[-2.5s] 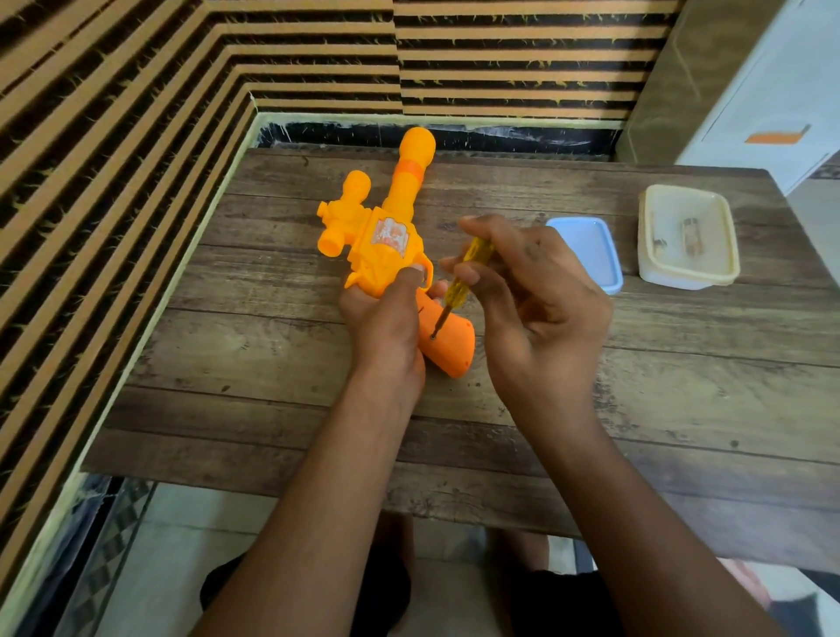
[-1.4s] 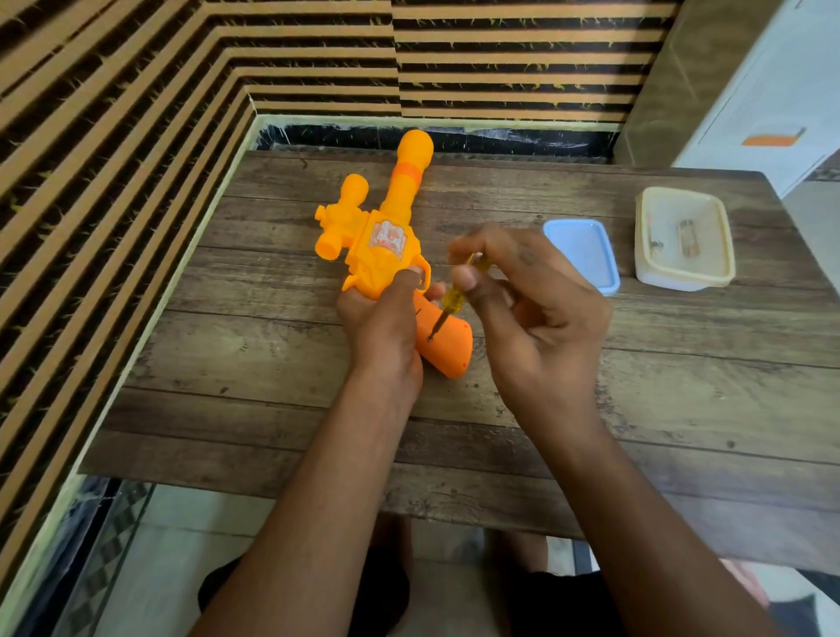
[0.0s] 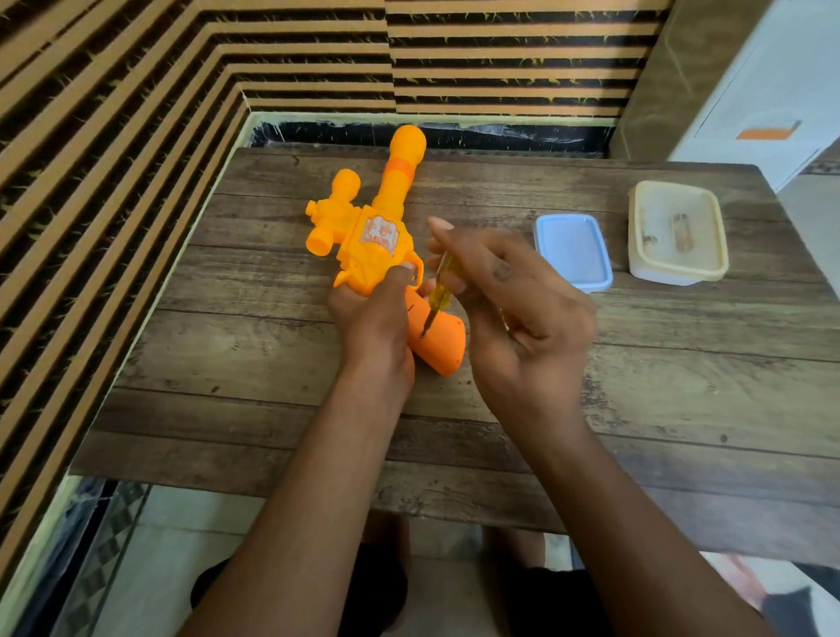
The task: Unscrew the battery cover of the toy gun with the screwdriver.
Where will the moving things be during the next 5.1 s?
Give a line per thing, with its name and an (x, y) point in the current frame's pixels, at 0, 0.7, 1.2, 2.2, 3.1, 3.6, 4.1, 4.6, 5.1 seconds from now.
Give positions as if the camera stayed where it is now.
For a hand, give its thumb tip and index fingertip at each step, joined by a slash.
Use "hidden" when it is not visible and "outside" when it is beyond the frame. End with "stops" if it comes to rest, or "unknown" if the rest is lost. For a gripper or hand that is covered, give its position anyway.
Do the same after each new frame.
orange toy gun: (379, 248) (378, 248) (375, 248) (340, 249) (461, 218) (463, 217) (462, 217) (464, 218) (484, 228)
yellow screwdriver: (440, 292) (447, 285) (469, 260) (440, 265) hidden hidden hidden hidden hidden
orange battery cover: (437, 334) (436, 333) (434, 332) (402, 332) hidden hidden hidden hidden hidden
tiny metal screw: hidden hidden (418, 335) (386, 335) hidden hidden hidden hidden hidden
left hand: (415, 277)/(402, 254) (413, 277)/(398, 256) (407, 268)/(391, 253) (372, 268)/(358, 257) (493, 269)/(437, 216) (490, 259)/(430, 212) (487, 258)/(430, 212) (489, 257)/(430, 211) (519, 272)/(468, 216)
right hand: (468, 280)/(454, 231) (463, 278)/(468, 228) (489, 270)/(488, 230) (446, 318)/(425, 298) (444, 346)/(430, 315) (443, 340)/(436, 314) (442, 341)/(435, 317) (444, 342)/(437, 317) (451, 354)/(436, 316)

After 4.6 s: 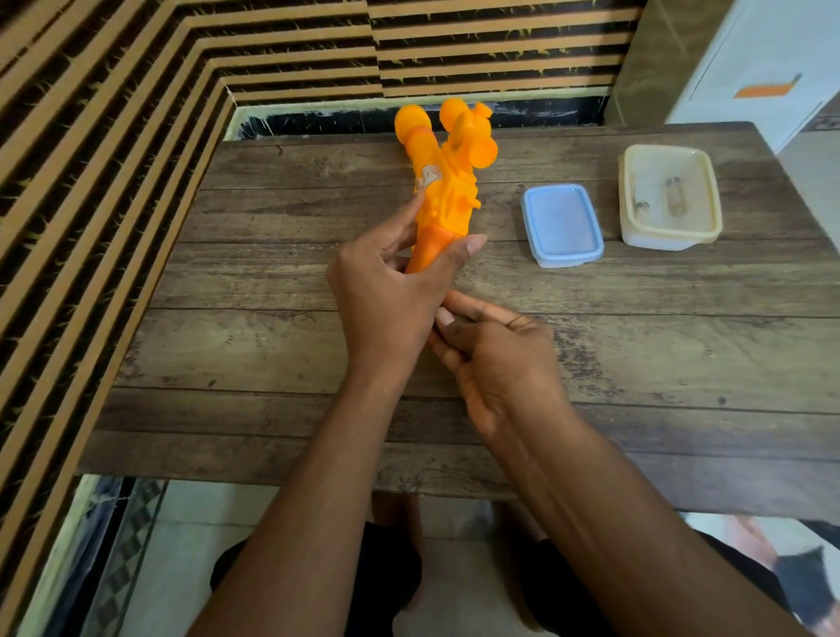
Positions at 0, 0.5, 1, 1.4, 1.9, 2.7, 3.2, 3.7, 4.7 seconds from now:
orange toy gun: (445, 193) (467, 203) (462, 198) (460, 196) (408, 184) (340, 201) (328, 232) (351, 229) (345, 230)
left hand: (473, 232)/(412, 189) (505, 245)/(450, 192) (499, 240)/(452, 192) (502, 242)/(455, 190) (436, 210)/(388, 200) (350, 222)/(327, 231) (343, 251)/(345, 243) (377, 255)/(374, 255) (376, 258)/(365, 276)
right hand: (434, 322)/(426, 297) (442, 334)/(426, 297) (442, 329)/(426, 291) (444, 328)/(427, 292) (444, 312)/(438, 286) (480, 367)/(463, 338) (448, 297)/(442, 288) (413, 332)/(407, 287) (416, 323)/(416, 330)

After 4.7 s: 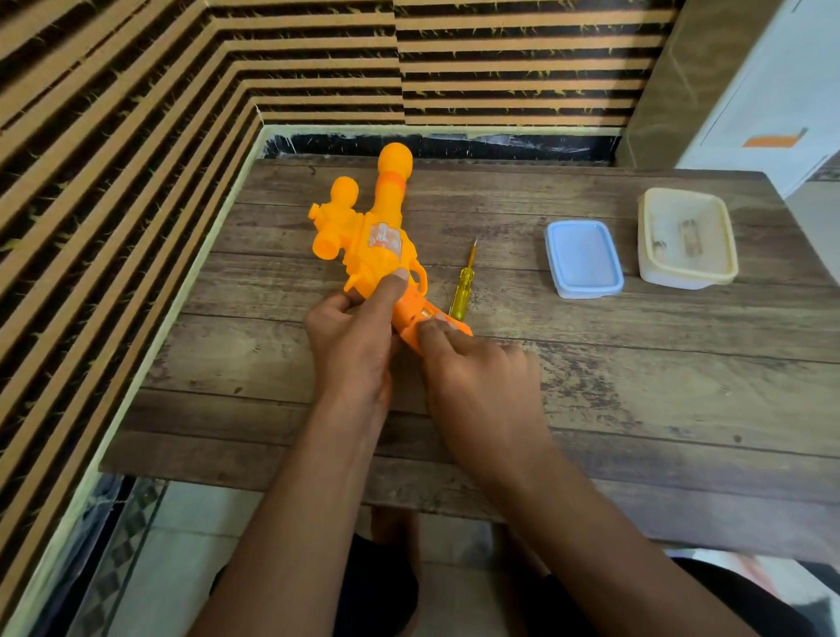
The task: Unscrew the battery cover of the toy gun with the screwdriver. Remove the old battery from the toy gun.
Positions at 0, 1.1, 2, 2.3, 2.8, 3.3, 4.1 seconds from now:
orange toy gun: (382, 251) (380, 251) (373, 250) (370, 252) (366, 258) stops
yellow screwdriver: (465, 284) (465, 284) (464, 274) (471, 279) (465, 258) (473, 290) (430, 302)
orange battery cover: (440, 326) (539, 340) hidden hidden hidden (501, 354) (501, 354)
AA battery: hidden (442, 322) (429, 324) (424, 326) (421, 326) stops
AA battery: hidden (435, 329) (424, 332) (420, 334) (417, 334) stops
left hand: (407, 279)/(398, 296) (401, 275)/(395, 275) (387, 274)/(389, 274) (387, 276)/(389, 277) (382, 282)/(379, 276) (374, 280)/(376, 275) (373, 281)/(373, 274)
right hand: (447, 344)/(444, 350) (535, 342)/(544, 336) (462, 312)/(451, 303) (476, 320)/(482, 319) (495, 287)/(487, 269) (515, 274)/(500, 263) (481, 299)/(461, 290)

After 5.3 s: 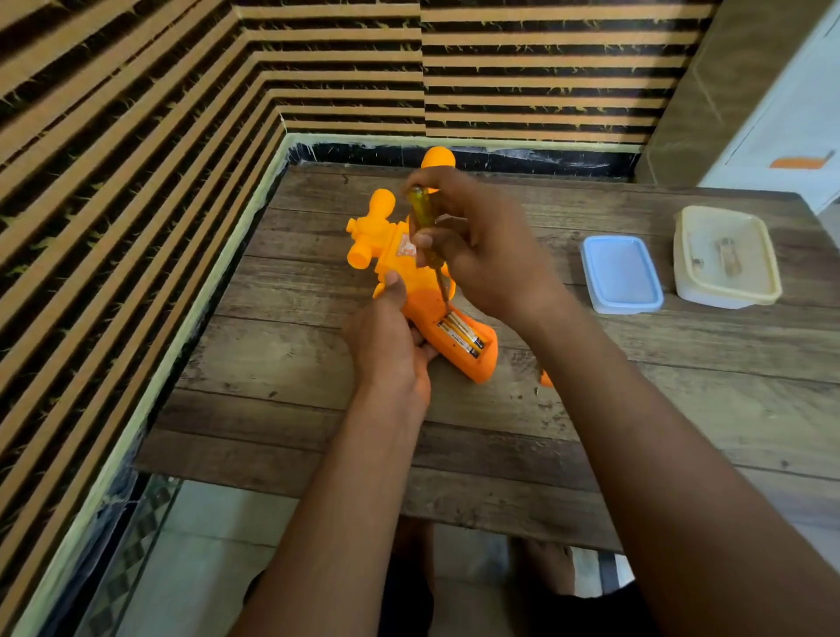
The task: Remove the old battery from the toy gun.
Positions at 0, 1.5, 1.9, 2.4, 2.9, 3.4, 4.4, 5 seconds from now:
yellow screwdriver: (428, 236) (526, 271) (491, 295) (515, 267) (509, 299) (505, 296) (529, 294) (516, 300)
AA battery: (466, 330) hidden hidden (487, 297) stops
left hand: (393, 274)/(412, 278) (387, 281)/(406, 284) (418, 281)/(420, 278) (420, 278)/(425, 281) (419, 277)/(424, 280) (418, 278)/(421, 281) (411, 285)/(411, 285) (412, 284)/(409, 285)
right hand: (434, 228)/(413, 187) (486, 276)/(492, 262) (486, 299)/(483, 284) (491, 268)/(492, 280) (509, 262)/(512, 277) (488, 271)/(510, 279) (552, 260)/(551, 283) (517, 265)/(526, 285)

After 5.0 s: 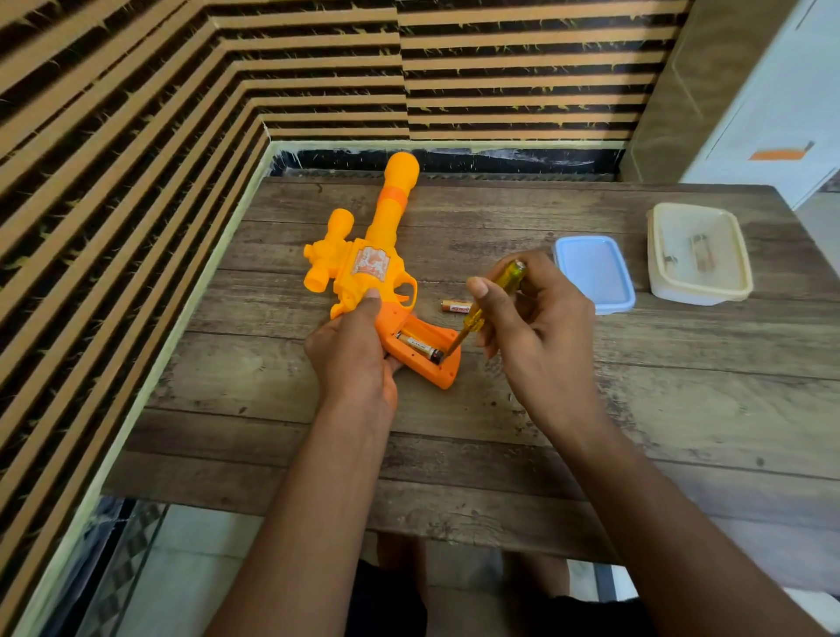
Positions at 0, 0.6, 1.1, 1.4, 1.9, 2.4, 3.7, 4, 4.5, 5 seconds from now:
orange toy gun: (370, 272) (362, 275) (365, 274) (364, 272) (366, 261) (371, 247) (319, 231) (355, 222) (445, 201) (387, 222)
yellow screwdriver: (480, 309) (489, 303) (494, 316) (431, 342) (462, 317) (456, 300) (431, 249) stops
AA battery: (420, 347) (414, 339) (422, 343) (411, 339) (432, 326) (453, 314) (466, 319) stops
left hand: (382, 294)/(379, 295) (374, 295)/(369, 297) (378, 295)/(374, 298) (378, 294)/(377, 295) (378, 278)/(388, 288) (384, 273)/(397, 302) (338, 265)/(358, 287) (365, 262)/(382, 301) (442, 258)/(413, 232) (423, 260)/(361, 237)
right hand: (479, 273)/(492, 293) (513, 269)/(509, 293) (503, 267)/(500, 282) (427, 349)/(426, 336) (473, 327)/(471, 320) (478, 320)/(464, 306) (468, 273)/(443, 256) (475, 274)/(438, 271) (419, 315)/(396, 311) (433, 294)/(424, 319)

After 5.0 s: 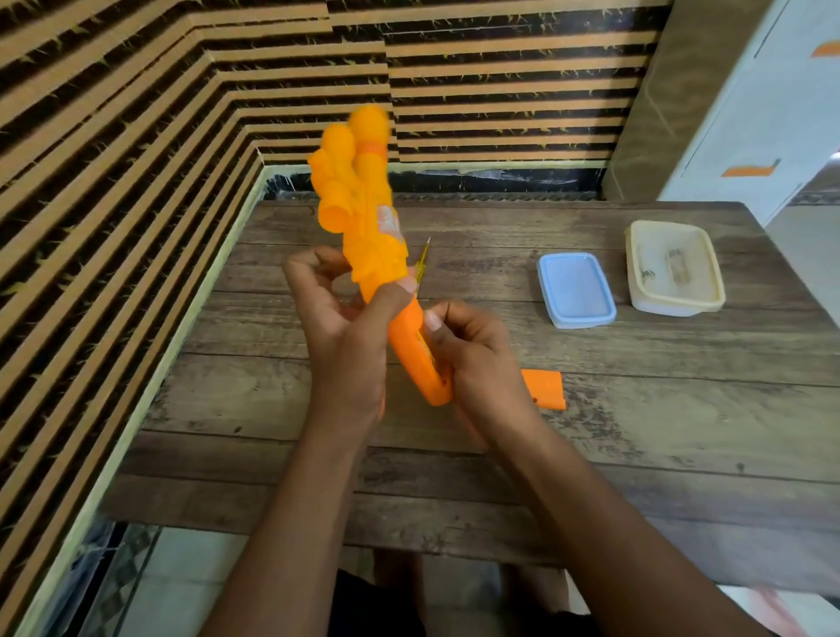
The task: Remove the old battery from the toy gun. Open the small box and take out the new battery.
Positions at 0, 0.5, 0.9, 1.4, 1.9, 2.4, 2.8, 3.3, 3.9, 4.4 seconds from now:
orange toy gun: (375, 243) (361, 248) (402, 257) (367, 256) (327, 250) (318, 283) (313, 317) (309, 332) stops
AA battery: hidden hidden hidden (404, 365) (445, 328) (447, 321) (422, 351) (420, 351) hidden hidden
left hand: (410, 278)/(351, 258) (415, 253)/(324, 202) (459, 285)/(385, 201) (417, 259)/(330, 198) (351, 242)/(314, 209) (290, 281)/(332, 265) (289, 328)/(298, 317) (290, 344)/(285, 351) (447, 300)/(437, 292) (503, 303)/(499, 300)
right hand: (421, 310)/(412, 334) (426, 305)/(407, 344) (408, 354)/(378, 336) (391, 383)/(375, 355) (436, 340)/(423, 328) (453, 337)/(427, 322) (431, 362)/(425, 348) (443, 351)/(440, 342) (537, 316)/(537, 296) (558, 310)/(565, 300)

